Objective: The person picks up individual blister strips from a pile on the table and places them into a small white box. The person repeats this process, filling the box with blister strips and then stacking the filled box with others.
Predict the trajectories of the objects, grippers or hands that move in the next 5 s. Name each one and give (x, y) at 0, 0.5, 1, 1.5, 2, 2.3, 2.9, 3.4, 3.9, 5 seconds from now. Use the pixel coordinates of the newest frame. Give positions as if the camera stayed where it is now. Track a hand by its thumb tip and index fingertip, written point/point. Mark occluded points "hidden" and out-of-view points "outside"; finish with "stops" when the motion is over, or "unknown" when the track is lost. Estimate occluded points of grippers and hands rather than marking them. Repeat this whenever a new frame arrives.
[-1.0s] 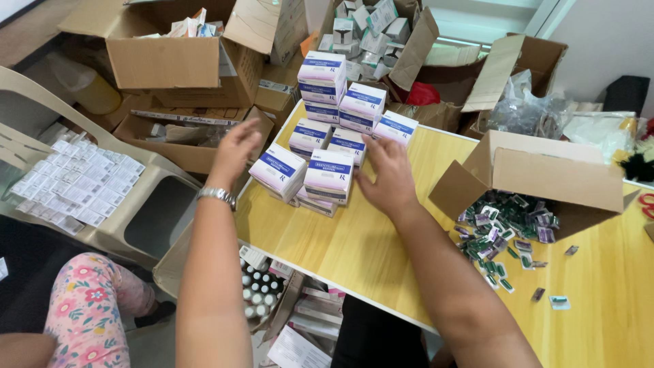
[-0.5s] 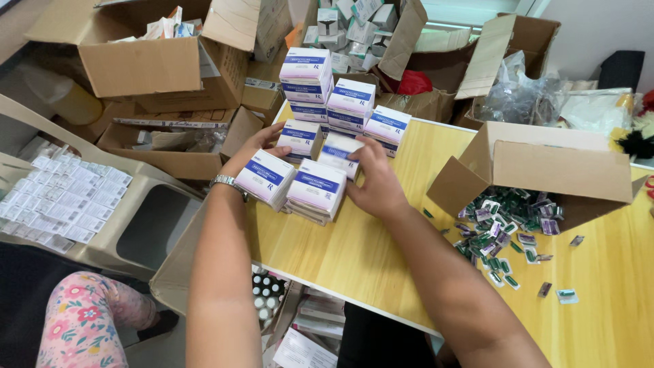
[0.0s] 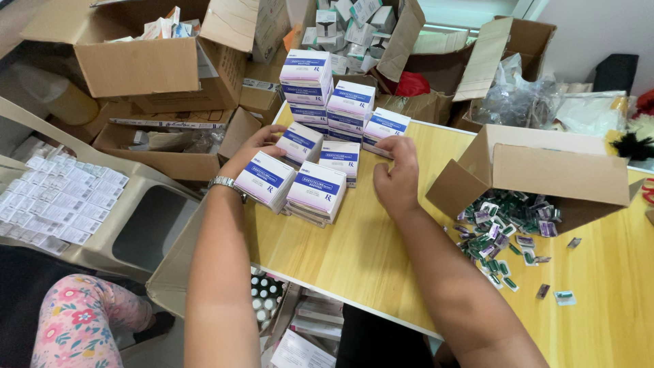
white and purple medicine box with blue stripe: (306, 68) (306, 68) (306, 68) (306, 68) (306, 68) (321, 73) (321, 73) (315, 52) (255, 105) (275, 108)
white and purple medicine box with blue stripe: (306, 93) (306, 93) (306, 93) (306, 93) (326, 96) (337, 98) (332, 104) (338, 86) (292, 130) (301, 134)
white and purple medicine box with blue stripe: (352, 100) (352, 100) (364, 108) (388, 110) (403, 124) (403, 125) (403, 125) (415, 121) stops
white and purple medicine box with blue stripe: (386, 129) (387, 131) (411, 126) (400, 142) (395, 146) (393, 147) (393, 147) (406, 146) stops
white and purple medicine box with blue stripe: (299, 143) (313, 150) stops
left hand: (284, 152)/(288, 132) (262, 120)/(263, 112) (347, 108)/(380, 71) (371, 114)/(390, 93) (342, 97)/(335, 33) (331, 107)/(309, 49) (328, 109)/(314, 51) (324, 90)/(303, 19) (280, 142)/(234, 73) (294, 139)/(255, 80)
right hand: (385, 165)/(382, 146) (383, 150)/(400, 131) (394, 150)/(415, 137) (383, 157)/(421, 127) (385, 151)/(430, 118) (382, 151)/(432, 118) (388, 153)/(435, 123) (392, 152)/(398, 137) (334, 123)/(306, 92) (313, 135)/(318, 101)

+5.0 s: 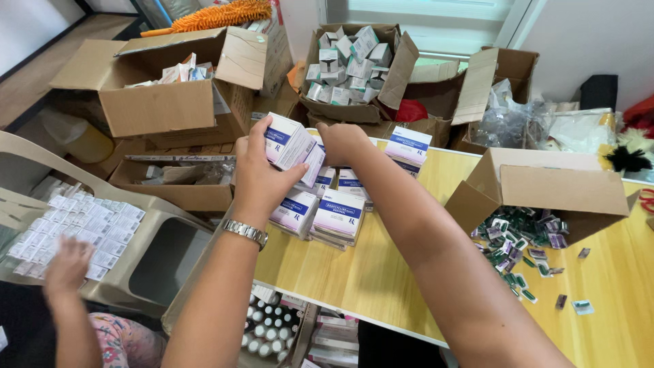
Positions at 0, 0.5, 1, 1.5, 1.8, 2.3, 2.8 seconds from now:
white and purple medicine box with blue stripe: (286, 141) (290, 143) (338, 148) (307, 156) (321, 163) (204, 161) (204, 161)
white and purple medicine box with blue stripe: (311, 164) (314, 166) (351, 175) (338, 173) (348, 178) (252, 173) (252, 173)
left hand: (305, 169)/(268, 118) (308, 167)/(271, 118) (350, 175)/(318, 126) (319, 160)/(288, 146) (335, 159)/(302, 147) (515, 328)/(471, 246) outside
right hand: (320, 162)/(323, 131) (327, 161)/(321, 136) (371, 101)/(357, 95) (348, 182)/(353, 150) (355, 193)/(357, 164) (321, 300)/(321, 291) (357, 313)/(339, 299)

